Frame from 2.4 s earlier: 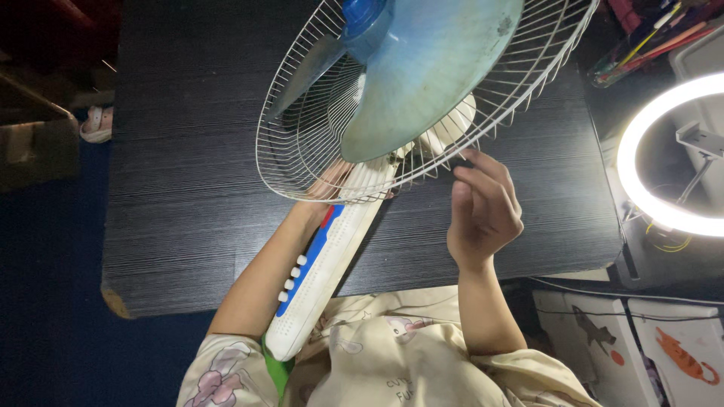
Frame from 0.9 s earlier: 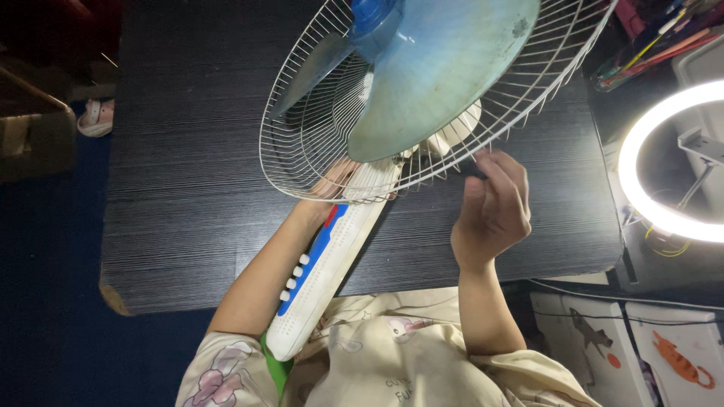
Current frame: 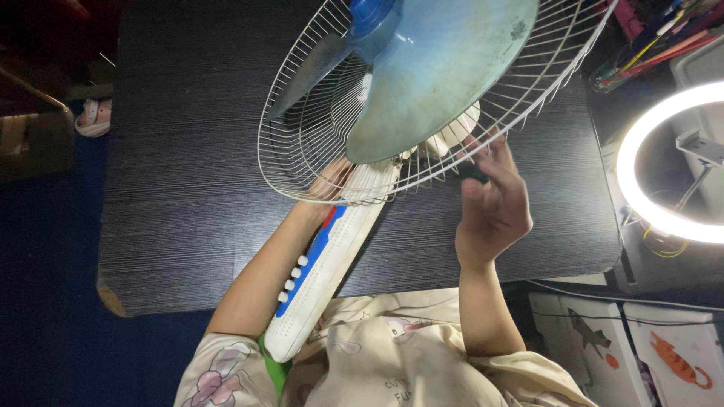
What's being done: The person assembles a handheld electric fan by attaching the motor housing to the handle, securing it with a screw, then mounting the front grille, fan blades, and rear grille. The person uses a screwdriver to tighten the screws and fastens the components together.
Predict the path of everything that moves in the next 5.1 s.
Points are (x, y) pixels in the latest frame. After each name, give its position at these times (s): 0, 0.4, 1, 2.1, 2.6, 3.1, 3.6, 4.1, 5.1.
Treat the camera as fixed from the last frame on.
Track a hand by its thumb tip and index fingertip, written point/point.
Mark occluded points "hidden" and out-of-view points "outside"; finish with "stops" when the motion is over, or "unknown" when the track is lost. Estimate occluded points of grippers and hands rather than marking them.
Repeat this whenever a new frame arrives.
black-handled screwdriver: (466, 171) (469, 170) (466, 169) (458, 178) (464, 170) (471, 186) (469, 175) (464, 178) (465, 169)
right hand: (469, 183)/(482, 166) (472, 183)/(482, 167) (468, 180)/(480, 169) (450, 187)/(465, 174) (463, 177)/(478, 167) (475, 190)/(497, 184) (466, 183)/(487, 173) (455, 182)/(482, 171) (459, 176)/(477, 160)

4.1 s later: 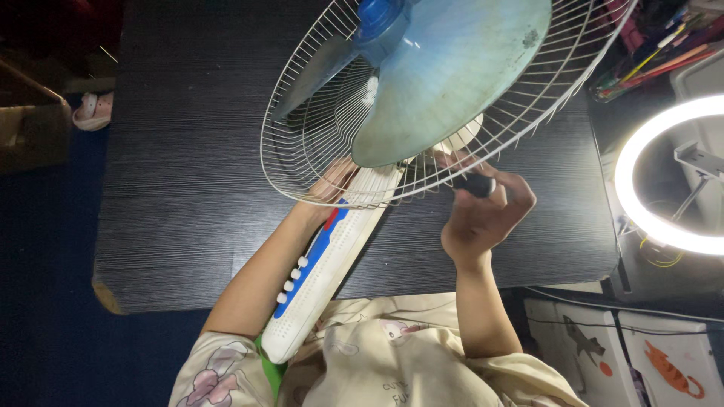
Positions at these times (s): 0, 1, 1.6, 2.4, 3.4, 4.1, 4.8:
black-handled screwdriver: (469, 181) (471, 172) (465, 180) (467, 177) (473, 184) (434, 197) (433, 206)
left hand: (361, 160)/(373, 152) (360, 153)/(375, 150) (367, 171)/(371, 150) (373, 170)/(378, 155) (373, 172)/(380, 160) (369, 169)/(374, 162) (373, 164)/(385, 156)
right hand: (461, 185)/(488, 175) (464, 178)/(483, 163) (455, 182)/(479, 169) (458, 186)/(474, 169) (460, 184)/(479, 174) (461, 162)/(447, 159) (466, 167)/(458, 158)

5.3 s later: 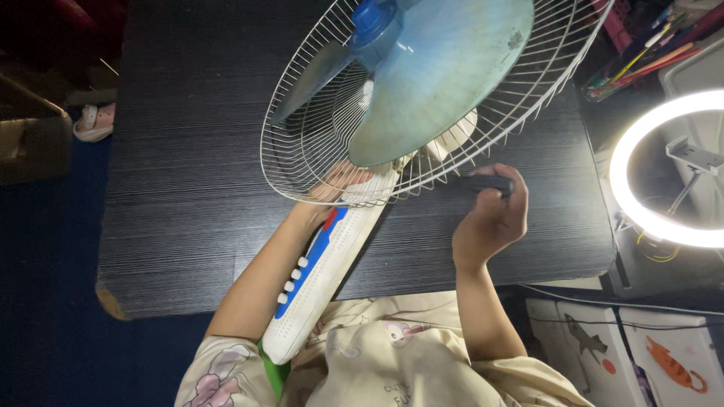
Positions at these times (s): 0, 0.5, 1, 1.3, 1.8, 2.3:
black-handled screwdriver: (483, 182) (474, 181) (466, 175) (468, 169) (463, 173) (460, 172)
right hand: (493, 186)/(496, 168) (466, 185)/(478, 163) (452, 170)/(472, 157) (458, 173)/(474, 158) (459, 181)/(471, 171) (448, 179)/(457, 158)

